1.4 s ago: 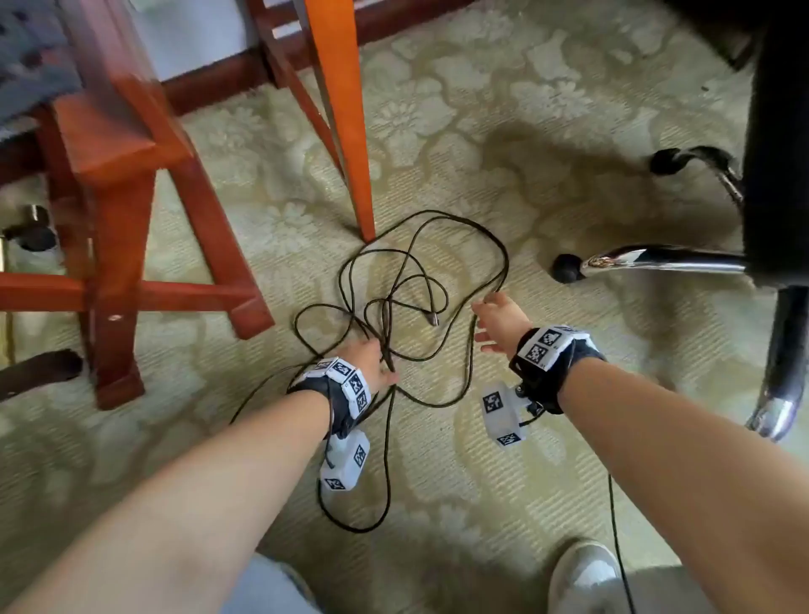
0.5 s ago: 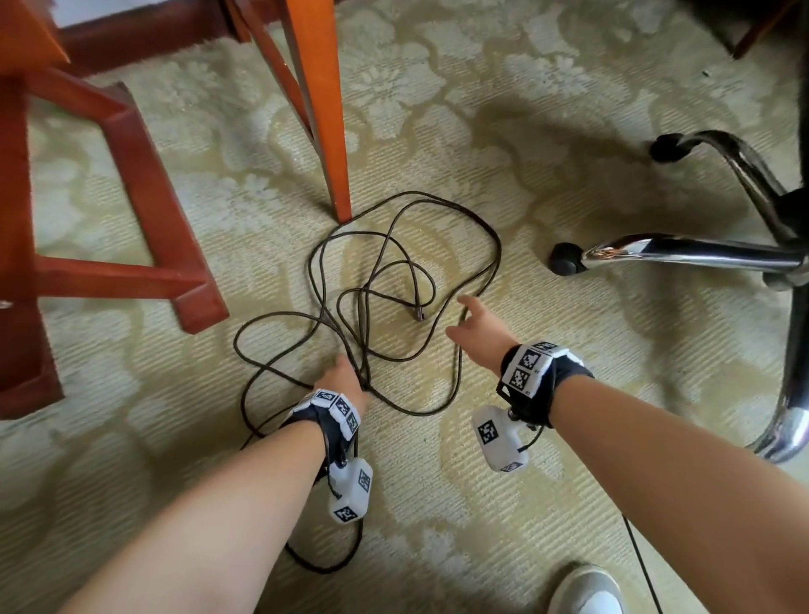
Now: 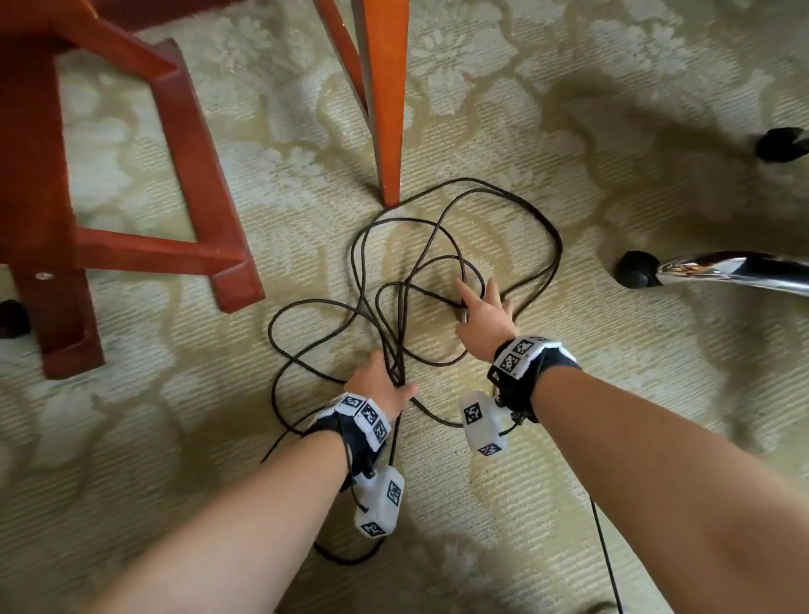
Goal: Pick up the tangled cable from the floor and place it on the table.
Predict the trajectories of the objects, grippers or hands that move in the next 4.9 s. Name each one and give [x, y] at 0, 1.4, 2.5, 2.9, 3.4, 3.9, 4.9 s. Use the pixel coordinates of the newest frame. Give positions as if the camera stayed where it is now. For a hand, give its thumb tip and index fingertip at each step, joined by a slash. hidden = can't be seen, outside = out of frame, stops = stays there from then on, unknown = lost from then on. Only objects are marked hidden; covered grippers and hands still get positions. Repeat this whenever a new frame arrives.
long black cable: [404, 304] [422, 317] hidden hidden hidden hidden hidden
left hand: [414, 384]/[384, 361] [398, 346]/[396, 351] unknown
right hand: [471, 328]/[455, 278] [463, 364]/[468, 351] unknown

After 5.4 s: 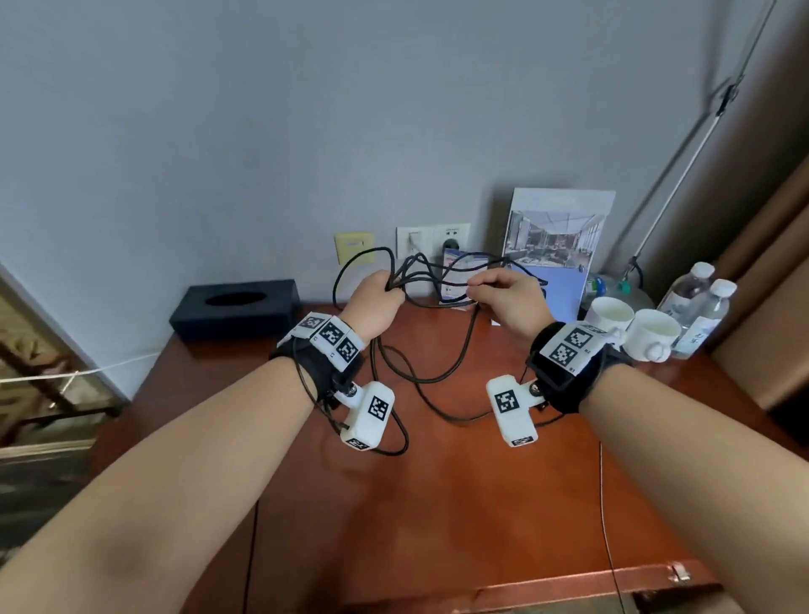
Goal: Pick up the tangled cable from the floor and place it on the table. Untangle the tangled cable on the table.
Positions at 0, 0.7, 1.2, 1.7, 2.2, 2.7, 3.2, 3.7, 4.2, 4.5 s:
long black cable: [427, 285] [452, 462] [432, 462] [442, 429] [444, 448] [434, 475] [449, 455] [445, 422] [439, 417] [436, 423]
left hand: [400, 288]/[402, 290] [397, 460]/[398, 433] [369, 486]/[391, 450] [399, 453]/[398, 436] [387, 442]/[399, 437] [421, 501]/[388, 507] [398, 495]/[397, 486] [398, 417]/[397, 417] [395, 401]/[377, 399] [405, 400]/[375, 378]
right hand: [469, 293]/[471, 288] [497, 451]/[506, 448] [487, 447]/[496, 447] [485, 433]/[487, 416] [449, 477]/[448, 464] [438, 542]/[444, 520] [501, 502]/[489, 513] [531, 446]/[524, 447] [551, 402]/[549, 401] [524, 433]/[524, 423]

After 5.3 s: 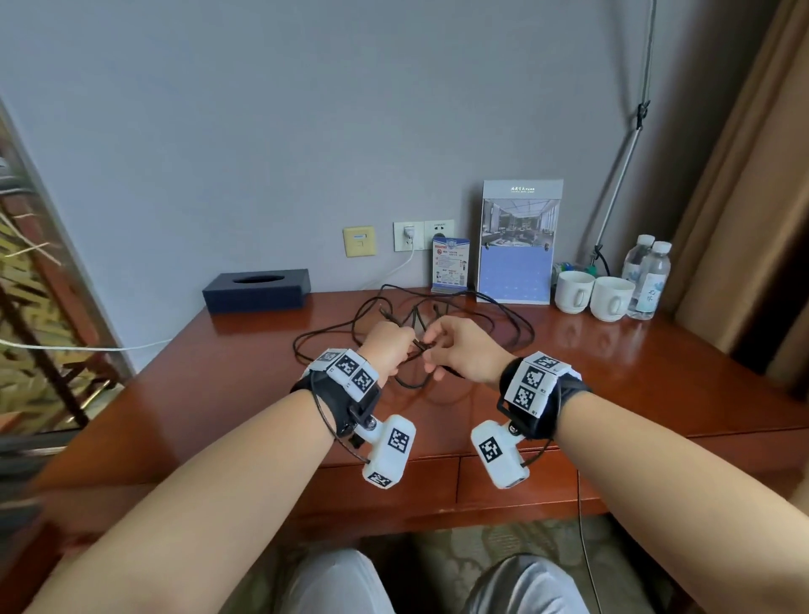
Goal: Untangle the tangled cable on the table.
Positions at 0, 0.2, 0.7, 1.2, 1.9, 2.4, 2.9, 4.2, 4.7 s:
long black cable: [420, 319] [414, 326] [411, 335] [441, 329] [434, 325] [435, 328] [439, 329] [436, 320] [418, 321]
left hand: [410, 334]/[415, 342] [366, 346]/[373, 356] [338, 352]/[335, 364] [394, 336]/[394, 350] [334, 331]/[332, 340] [306, 339]/[305, 344] [342, 346]/[332, 352] [409, 314]/[409, 331] [379, 308]/[383, 326]
right hand: [427, 355]/[429, 345] [405, 369]/[403, 366] [409, 380]/[411, 383] [454, 370]/[458, 376] [420, 350]/[421, 360] [439, 359]/[442, 370] [431, 359]/[435, 369] [428, 326]/[432, 338] [409, 313]/[405, 322]

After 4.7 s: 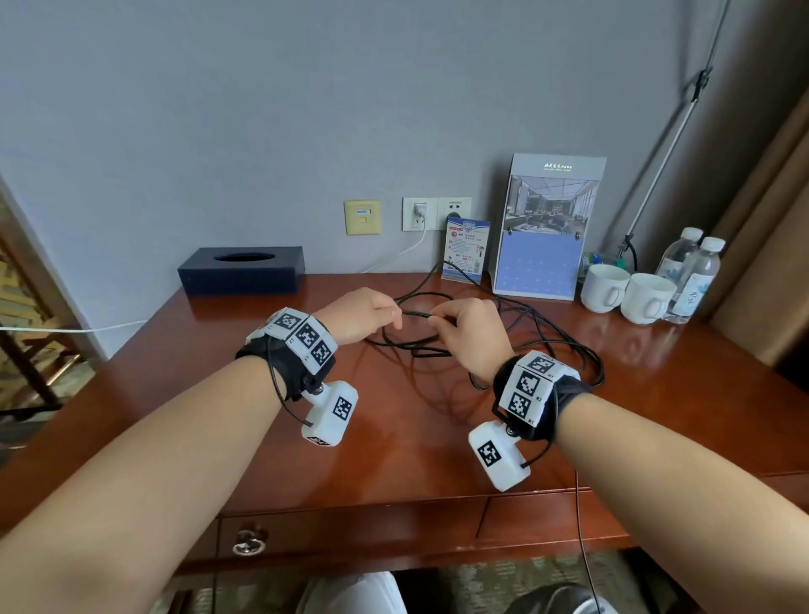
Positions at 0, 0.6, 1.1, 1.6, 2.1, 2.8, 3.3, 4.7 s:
left hand: [395, 309]/[400, 330] [334, 332]/[336, 353] [322, 343]/[323, 364] [385, 341]/[391, 338] [423, 342]/[432, 340] [438, 333]/[441, 344] [413, 326]/[416, 332] [394, 322]/[399, 316]
right hand: [432, 317]/[428, 328] [398, 349]/[395, 358] [428, 355]/[424, 365] [434, 351]/[432, 360] [446, 351]/[435, 342] [463, 345]/[449, 332] [444, 352]/[437, 362] [461, 365]/[464, 382]

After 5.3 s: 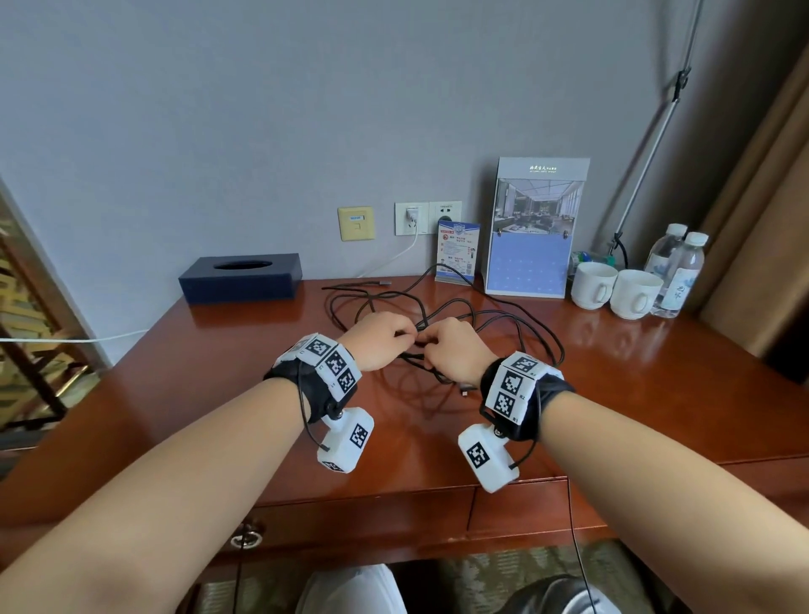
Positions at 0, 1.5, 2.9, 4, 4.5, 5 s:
long black cable: [432, 322] [441, 333] [439, 330] [429, 339] [432, 342] [440, 343]
left hand: [409, 333]/[416, 337] [336, 337]/[332, 344] [401, 345]/[398, 356] [341, 342]/[339, 344] [334, 342]/[327, 344] [375, 345]/[381, 357]
right hand: [435, 347]/[413, 352] [451, 356]/[456, 375] [441, 354]/[442, 372] [442, 354]/[443, 372] [446, 356]/[455, 375] [455, 351]/[453, 363]

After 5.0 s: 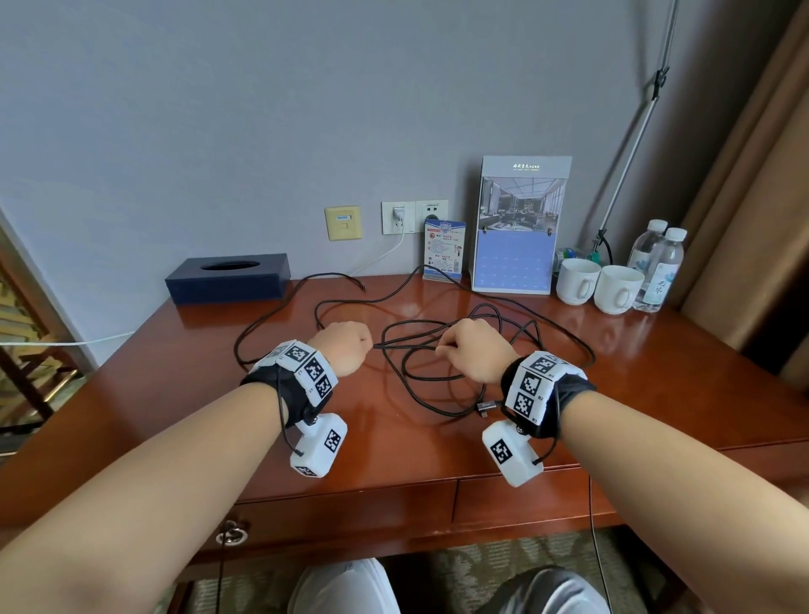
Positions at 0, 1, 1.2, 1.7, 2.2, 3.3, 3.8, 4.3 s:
left hand: [359, 342]/[365, 354] [369, 343]/[386, 351] [363, 340]/[378, 347] [330, 344]/[341, 349] [344, 347]/[355, 351] [382, 340]/[391, 352] [358, 332]/[366, 344] [348, 339]/[357, 349]
right hand: [437, 346]/[436, 359] [434, 346]/[438, 362] [435, 344]/[438, 360] [445, 347]/[446, 357] [450, 347]/[451, 359] [465, 342]/[466, 354] [462, 339]/[463, 350] [473, 331]/[474, 342]

